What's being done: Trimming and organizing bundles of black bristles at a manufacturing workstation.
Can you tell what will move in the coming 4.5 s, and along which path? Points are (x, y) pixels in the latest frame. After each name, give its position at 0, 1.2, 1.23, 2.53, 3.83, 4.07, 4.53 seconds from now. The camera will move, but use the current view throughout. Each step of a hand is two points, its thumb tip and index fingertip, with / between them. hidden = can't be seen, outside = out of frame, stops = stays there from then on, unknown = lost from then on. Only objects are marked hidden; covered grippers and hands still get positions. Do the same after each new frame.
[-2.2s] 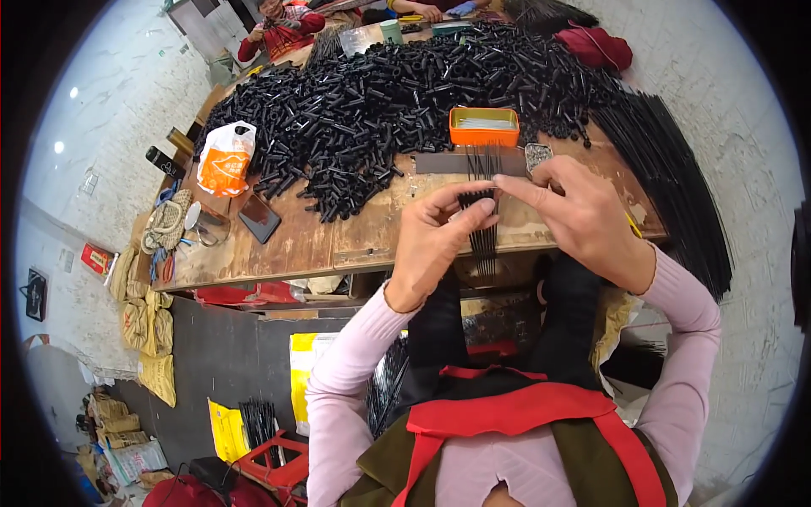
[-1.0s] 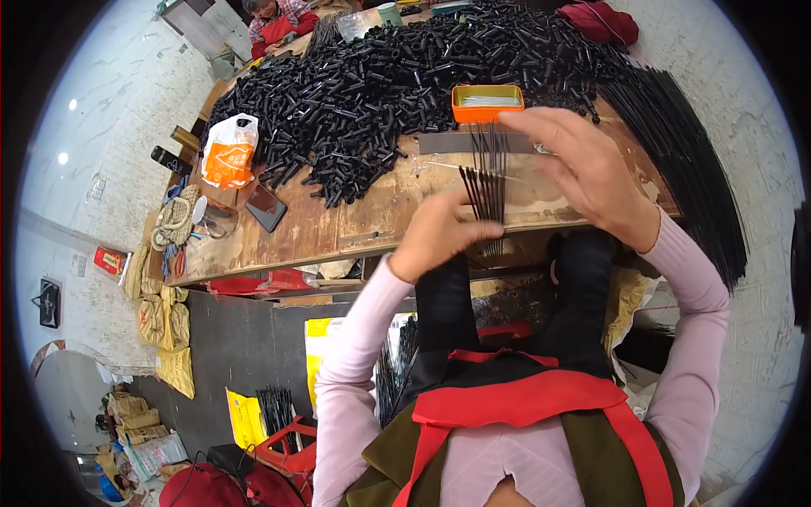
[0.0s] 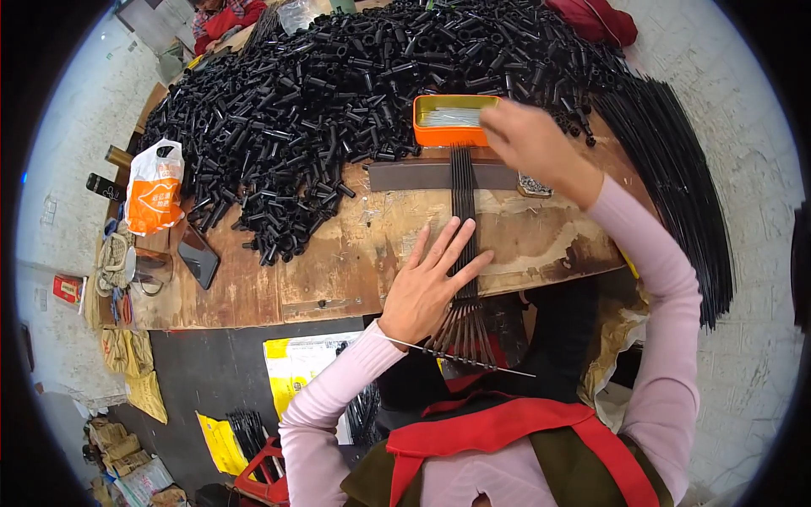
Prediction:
bundle of thin black rods: (464, 241) (463, 242) (463, 242) (459, 306) stops
thin silver wire: (461, 360) (464, 346) (464, 346) (429, 467) stops
left hand: (450, 285)/(489, 251) (448, 289)/(490, 250) (448, 289)/(490, 250) (436, 308)/(482, 270) stops
right hand: (492, 133)/(489, 125) (500, 164)/(483, 148) (499, 161)/(483, 146) (476, 123)/(465, 116) (475, 156)/(471, 148) (475, 156)/(472, 147) (499, 157)/(494, 151)

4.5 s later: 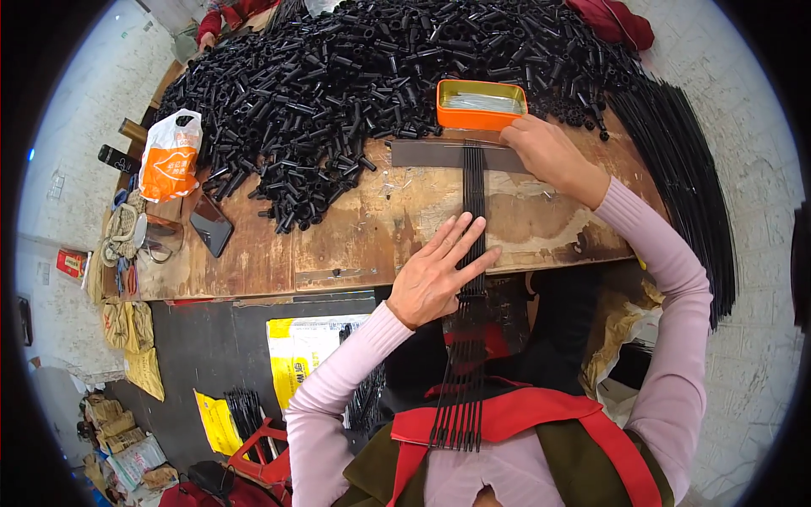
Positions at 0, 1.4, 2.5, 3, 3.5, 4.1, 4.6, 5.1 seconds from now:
bundle of thin black rods: (471, 289) (505, 218) (525, 282) (492, 300) (480, 281) (486, 279) (488, 275) (484, 307)
black plastic tube sleeve: hidden hidden hidden hidden hidden hidden (358, 167) (507, 220)
thin silver wire: (488, 143) hidden hidden (494, 254) hidden hidden hidden hidden
left hand: (448, 281)/(499, 248) (485, 165)/(499, 172) (502, 332)/(512, 308) (459, 341)/(468, 323) (381, 65)/(389, 60) (382, 64)/(387, 57) (350, 165)/(360, 152) (504, 242)/(519, 228)
right hand: (517, 144)/(512, 137) (527, 212)/(507, 206) (535, 281)/(512, 290) (494, 293)/(483, 284) (475, 299)/(468, 294) (475, 296)/(469, 289) (481, 285)/(474, 278) (503, 284)/(467, 294)

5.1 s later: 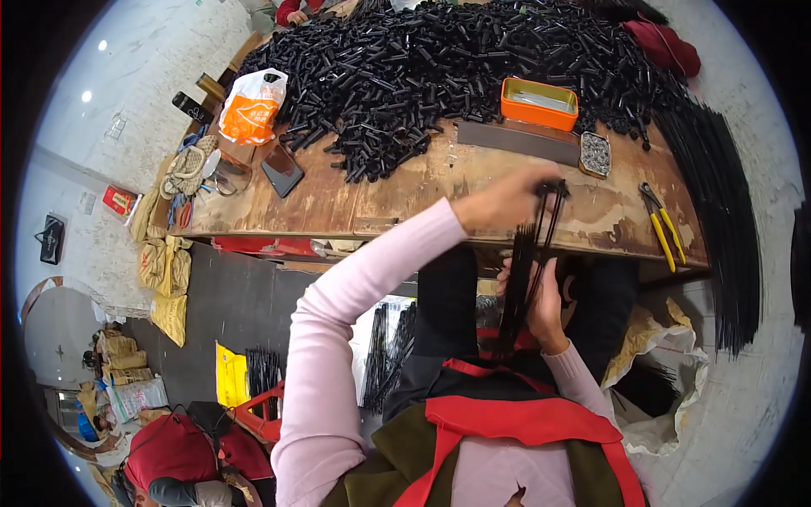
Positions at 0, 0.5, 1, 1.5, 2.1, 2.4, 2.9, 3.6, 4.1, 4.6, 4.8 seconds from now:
bundle of thin black rods: (523, 273) (505, 372) (501, 375) stops
black plastic tube sleeve: (553, 189) (424, 257) (430, 271) (434, 284) (433, 289) (434, 290) (434, 293) (440, 309) (441, 302) (450, 304) (451, 304)
small black plastic cap: hidden (454, 240) (466, 267) (474, 274) (475, 271) (476, 273) (478, 277) stops
thin silver wire: hidden (511, 272) (511, 275) (510, 281) (509, 279) (509, 279) (508, 279) (500, 283) (493, 287) stops
left hand: (549, 209)/(563, 197) (451, 244)/(456, 241) (456, 264)/(466, 262) (464, 278)/(477, 272) (469, 281)/(472, 262) (468, 281)/(473, 273) (469, 282)/(481, 274) (475, 301)/(480, 278) (471, 300)/(480, 278) (470, 296)/(490, 288) (472, 298)/(493, 289)
right hand: (544, 259)/(509, 264) (500, 323)/(495, 318) (492, 330)/(489, 325) (492, 335)/(488, 331) (492, 333)/(487, 329) (490, 334)/(486, 330) (491, 334)/(487, 330) (487, 335)/(486, 325) (492, 323)/(484, 315) (494, 323)/(487, 312) (495, 324)/(486, 309)

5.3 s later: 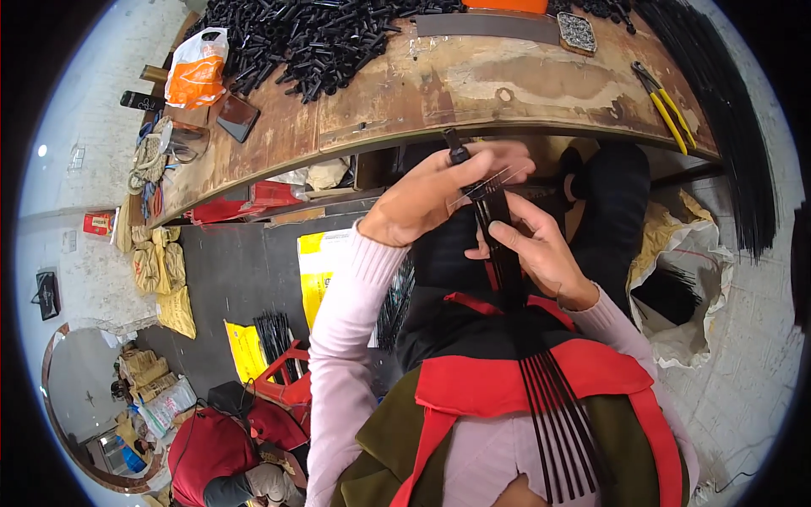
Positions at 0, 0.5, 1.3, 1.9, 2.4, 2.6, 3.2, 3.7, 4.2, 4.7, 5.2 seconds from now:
bundle of thin black rods: (512, 294) (511, 286) (511, 284) (511, 285) (513, 285) (509, 285) (508, 268) (472, 244) (444, 211) (435, 200) (433, 195)
black plastic tube sleeve: (457, 152) (464, 147) (468, 146) (467, 147) (467, 145) (460, 145) (466, 138) (441, 142) (426, 131) (417, 130) (417, 119)
thin silver wire: (490, 190) (494, 180) (494, 176) (492, 177) (495, 174) (499, 165) (493, 162) (479, 162) (466, 147) (456, 142) (454, 135)
thin silver wire: (483, 181) (499, 170) (500, 168) (497, 168) (498, 164) (496, 162) (504, 161) (489, 165) (471, 153) (461, 147) (459, 140)
left hand: (481, 148)/(511, 148) (464, 154)/(470, 140) (467, 157)/(470, 143) (465, 158)/(469, 142) (467, 175)/(450, 136) (472, 183)/(438, 131) (471, 185)/(465, 153) (455, 186)/(452, 156) (433, 165)/(437, 139) (431, 169)/(432, 136) (425, 159)/(429, 130)
right hand: (494, 226)/(475, 198) (496, 220)/(481, 192) (498, 217)/(481, 189) (497, 216)/(479, 192) (497, 211)/(480, 188) (493, 211)/(476, 187) (494, 204)/(475, 187) (478, 211)/(467, 185) (465, 195)/(458, 183) (462, 188)/(456, 179) (463, 182)/(458, 169)

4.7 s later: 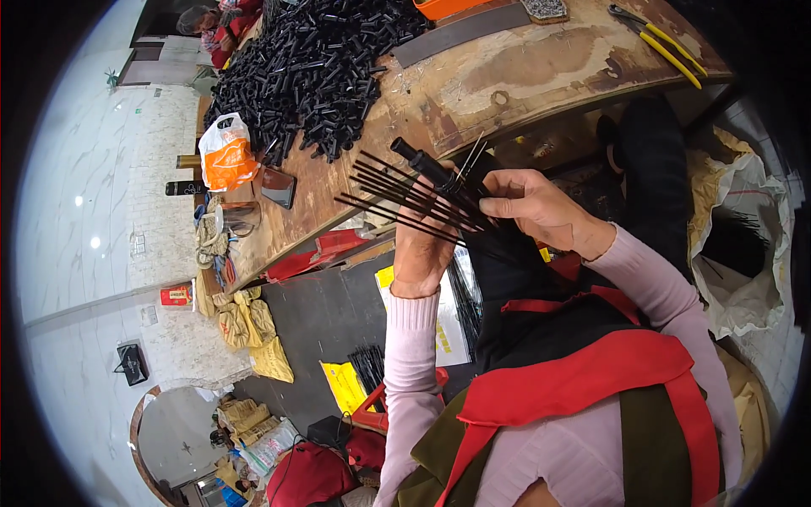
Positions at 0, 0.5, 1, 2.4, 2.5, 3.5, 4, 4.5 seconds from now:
bundle of thin black rods: (461, 226) (460, 220) (474, 250) (452, 208) (454, 209) (467, 195) (488, 179) (507, 202)
yellow-handled pliers: (660, 43) (660, 43) (660, 43) (660, 43) (660, 43) (660, 43) (648, 34) (591, 190)
black plastic tube sleeve: (424, 166) (423, 155) (422, 172) (436, 148) (438, 149) (456, 150) (477, 151) (493, 152)
left hand: (447, 200)/(442, 165) (440, 191)/(440, 159) (441, 195)/(446, 170) (490, 189)/(480, 176) (490, 187)/(481, 175) (504, 182)/(515, 180) (526, 174)/(517, 158) (539, 191)/(544, 160)
right hand: (483, 207)/(476, 200) (483, 201)/(477, 189) (484, 212)/(474, 205) (499, 199)/(496, 193) (496, 197)/(492, 191) (510, 198)/(485, 196) (650, 52)/(653, 32) (612, 195)/(576, 161)

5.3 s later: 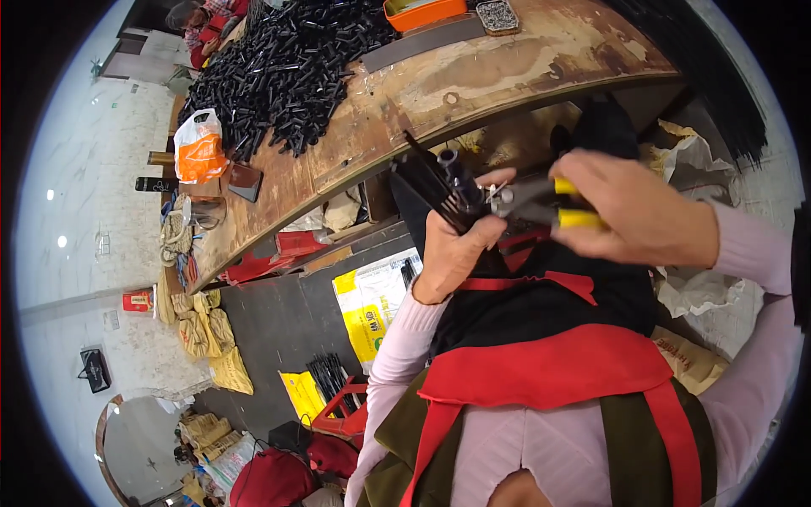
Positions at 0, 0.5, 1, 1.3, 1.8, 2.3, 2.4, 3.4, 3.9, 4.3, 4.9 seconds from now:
bundle of thin black rods: (457, 222) (448, 216) (449, 211) (442, 214) (451, 201) (438, 200) (440, 200) (450, 196) (452, 199) (449, 210) (433, 210)
yellow-handled pliers: (558, 203) (537, 188) (541, 222) (529, 219) (542, 180) (515, 169) (515, 159) (519, 164) (526, 173) (543, 216) (513, 201)
black plastic tube sleeve: (459, 177) (446, 170) (447, 170) (438, 173) (445, 156) (432, 158) (435, 156) (445, 147) (448, 152) (454, 170) (431, 169)
left hand: (506, 228)/(504, 185) (490, 211)/(497, 176) (478, 210)/(491, 188) (467, 214)/(476, 202) (484, 188)/(482, 199) (470, 188)/(468, 193) (474, 187)/(470, 193) (486, 190)/(478, 177) (492, 184)/(490, 157) (491, 213)/(500, 179) (467, 200)/(476, 185)
right hand: (565, 234)/(560, 190) (560, 201)/(560, 162) (542, 205)/(571, 251) (535, 206)/(557, 264) (531, 192)/(585, 219) (545, 178)/(504, 142) (546, 170)/(504, 133) (555, 179)/(534, 135) (571, 185)/(542, 138) (578, 272)/(556, 241) (540, 214)/(533, 189)

